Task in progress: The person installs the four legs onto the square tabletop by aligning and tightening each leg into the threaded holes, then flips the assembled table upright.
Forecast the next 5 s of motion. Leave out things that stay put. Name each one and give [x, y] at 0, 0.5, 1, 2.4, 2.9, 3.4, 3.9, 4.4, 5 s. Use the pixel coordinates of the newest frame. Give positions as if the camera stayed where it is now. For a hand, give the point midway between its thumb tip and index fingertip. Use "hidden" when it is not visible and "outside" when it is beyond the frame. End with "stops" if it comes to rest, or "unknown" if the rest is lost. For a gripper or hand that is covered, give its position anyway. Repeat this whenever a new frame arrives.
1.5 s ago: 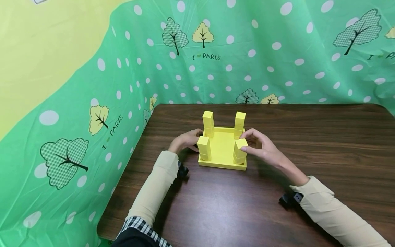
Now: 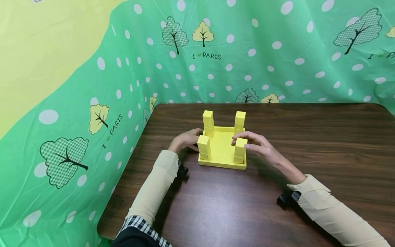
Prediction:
yellow square toy table: [223, 147] [223, 147] [223, 147] [223, 147] [223, 146] [226, 141] [232, 133] [236, 123] [239, 118]
yellow block table leg: [240, 150] [240, 151] [240, 150] [240, 151] [240, 151] [245, 150] [252, 153] [254, 151] [251, 143]
left hand: [212, 136] [212, 137] [213, 137] [212, 137] [215, 140] [214, 131] [216, 123] [218, 116] [218, 114]
right hand: [245, 142] [246, 143] [247, 139] [250, 139] [248, 140] [254, 134] [261, 126] [266, 117] [273, 118]

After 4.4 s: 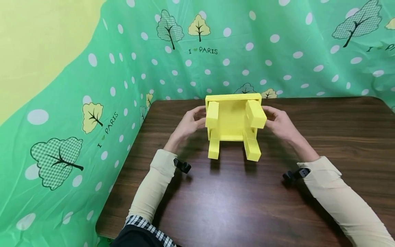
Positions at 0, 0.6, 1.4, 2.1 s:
yellow block table leg: [252, 148] [249, 139] hidden hidden
right hand: [263, 113] [271, 114] [267, 118] [271, 119]

